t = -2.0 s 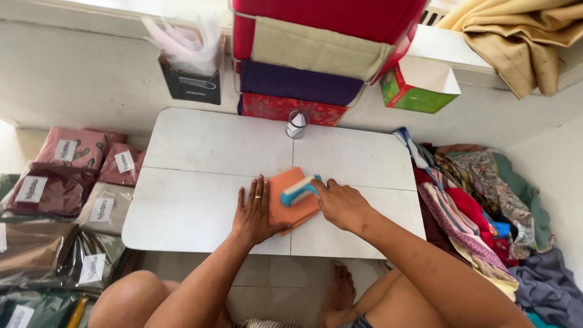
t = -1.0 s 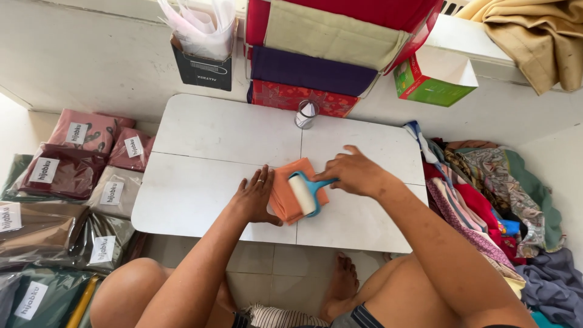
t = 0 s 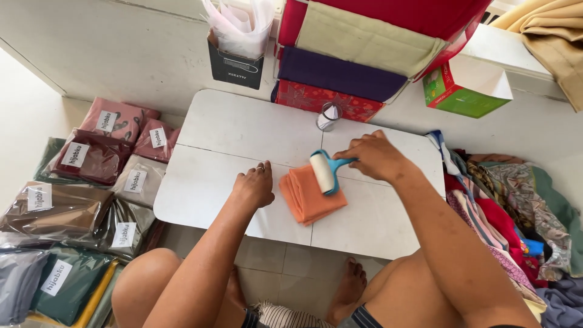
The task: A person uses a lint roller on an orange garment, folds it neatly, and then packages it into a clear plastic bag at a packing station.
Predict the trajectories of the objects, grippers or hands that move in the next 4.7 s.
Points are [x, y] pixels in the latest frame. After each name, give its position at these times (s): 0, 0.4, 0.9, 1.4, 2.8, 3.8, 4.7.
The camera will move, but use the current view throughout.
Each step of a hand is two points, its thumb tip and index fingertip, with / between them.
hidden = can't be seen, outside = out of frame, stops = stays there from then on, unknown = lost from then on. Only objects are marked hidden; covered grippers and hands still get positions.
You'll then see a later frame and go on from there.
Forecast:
blue lint roller: [330, 169] [290, 186] [515, 70] [476, 89] [487, 102] stops
clear plastic bag: hidden hidden hidden hidden hidden [298, 124] [346, 159]
left hand: [271, 196]/[265, 165] [266, 172]/[273, 141] [319, 210]/[318, 177] [329, 202]/[323, 167] [318, 220]/[315, 204] [219, 116]/[285, 107] [306, 159]/[299, 131]
right hand: [351, 166]/[335, 159] [310, 182]/[291, 175] [521, 101]/[552, 80] [444, 106]/[480, 78] [304, 96]/[304, 84] [335, 155]/[343, 154] [374, 147]/[377, 147]

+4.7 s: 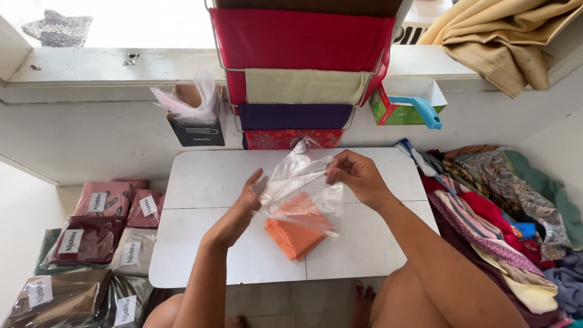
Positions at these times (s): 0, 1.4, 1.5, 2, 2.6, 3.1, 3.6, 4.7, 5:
folded orange garment: [298, 227] [298, 227] [298, 227] [298, 227] [298, 227] [295, 224] [330, 214] [315, 196] [301, 181]
clear plastic bag: [302, 187] [232, 181] [233, 178] [274, 190] [256, 191] [224, 165] [263, 206] [250, 220] [250, 220]
left hand: [257, 198]/[258, 171] [183, 178]/[186, 180] [185, 181]/[187, 183] [228, 185]/[197, 158] [265, 186]/[263, 183] [247, 190]/[250, 191] [297, 227]/[297, 222] [304, 194]/[304, 183] [302, 194]/[291, 178]
right hand: [327, 170]/[330, 169] [296, 181]/[294, 158] [302, 171]/[302, 148] [304, 196]/[298, 159] [286, 207]/[292, 156] [298, 209]/[309, 189] [330, 207]/[343, 200] [368, 170]/[322, 179] [323, 183]/[302, 182]

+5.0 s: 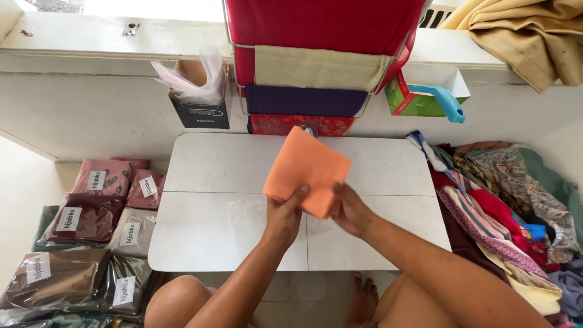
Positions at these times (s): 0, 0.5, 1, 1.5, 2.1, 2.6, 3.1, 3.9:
folded orange garment: [307, 172] [318, 191] [321, 196] [307, 208] [314, 200] [314, 203] [312, 215] [319, 218]
clear plastic bag: [258, 223] [258, 223] [258, 223] [258, 223] [228, 229] [230, 228] [244, 229] [249, 235]
left hand: [308, 185]/[297, 168] [309, 190]/[307, 174] [301, 198]/[304, 184] [296, 206]/[306, 197] [207, 222]/[206, 213] [218, 212]/[195, 214] [276, 230]/[273, 217] [278, 220]/[279, 217]
right hand: [331, 175]/[308, 173] [327, 196]/[317, 174] [341, 193]/[333, 185] [312, 254]/[295, 179] [325, 217]/[314, 197] [323, 215]/[312, 199] [323, 221]/[310, 211] [323, 225]/[318, 213]

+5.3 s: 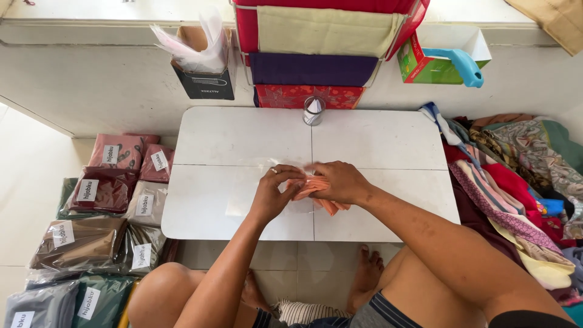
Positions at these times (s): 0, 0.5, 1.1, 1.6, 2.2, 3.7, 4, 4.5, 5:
folded orange garment: [318, 190] [310, 175] [308, 177] [297, 165] [295, 172] [284, 165] [287, 168] stops
clear plastic bag: [266, 192] [286, 172] [291, 172] [279, 163] [284, 162] [278, 159] [280, 161] stops
left hand: [302, 186]/[305, 178] [262, 185]/[301, 169] [256, 177]/[294, 164] [266, 164]/[285, 159] [273, 163]/[281, 150] [259, 159]/[293, 152] [271, 165]/[298, 160] [260, 161]/[301, 157] [267, 163]/[303, 160]
right hand: [309, 197]/[309, 175] [309, 189]/[306, 159] [326, 163]/[325, 133] [303, 219]/[306, 179] [303, 231]/[313, 189] [303, 184]/[293, 174] [291, 206]/[286, 184] [296, 191]/[273, 169] [293, 186]/[277, 170]

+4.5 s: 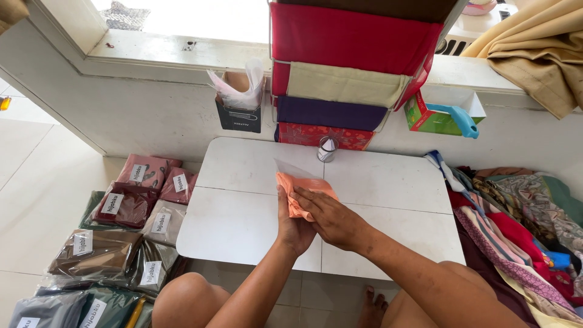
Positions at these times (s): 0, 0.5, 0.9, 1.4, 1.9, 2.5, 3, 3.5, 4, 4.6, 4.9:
folded orange garment: [303, 194] [303, 194] [300, 190] [337, 193] [335, 192] [345, 202] [337, 202] [338, 207] [334, 212] [299, 221] [319, 205]
clear plastic bag: [302, 186] [301, 188] [298, 184] [332, 199] [333, 202] [345, 210] [336, 208] [336, 211] [335, 206] [309, 200] [324, 175]
left hand: [278, 185]/[314, 186] [283, 189]/[315, 190] [281, 185]/[316, 182] [328, 223]/[311, 165] [322, 195]/[316, 168] [321, 196]/[322, 193] [321, 200]/[318, 199] [320, 197]/[317, 196] [322, 193]/[317, 192] [285, 187]/[262, 153] [304, 207]/[309, 197]
right hand: [308, 215]/[290, 192] [307, 210]/[293, 194] [303, 218]/[301, 196] [348, 202]/[338, 188] [364, 189]/[365, 185] [366, 194]/[368, 191] [364, 197]/[367, 191] [365, 198]/[369, 195] [368, 194]/[372, 190] [313, 215]/[303, 201] [338, 192]/[330, 171]

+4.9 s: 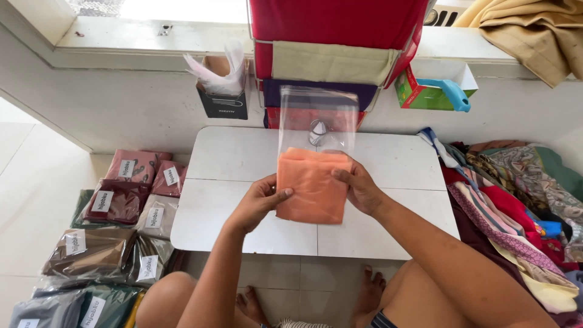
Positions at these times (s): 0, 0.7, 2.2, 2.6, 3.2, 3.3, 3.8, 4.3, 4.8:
folded orange garment: [312, 187] [310, 194] stops
clear plastic bag: [315, 157] [315, 171] [320, 188] stops
white hijabku label card: hidden hidden hidden [320, 121] [371, 132] [378, 143] [352, 158] [328, 156] [340, 164]
right hand: [329, 172]/[321, 152] [324, 191]/[317, 176] [318, 125]/[324, 125] [325, 119]/[326, 116] [375, 140]/[373, 115] [377, 148]/[377, 136] [356, 154]/[352, 156] [334, 156]/[334, 154] [339, 163]/[338, 161]

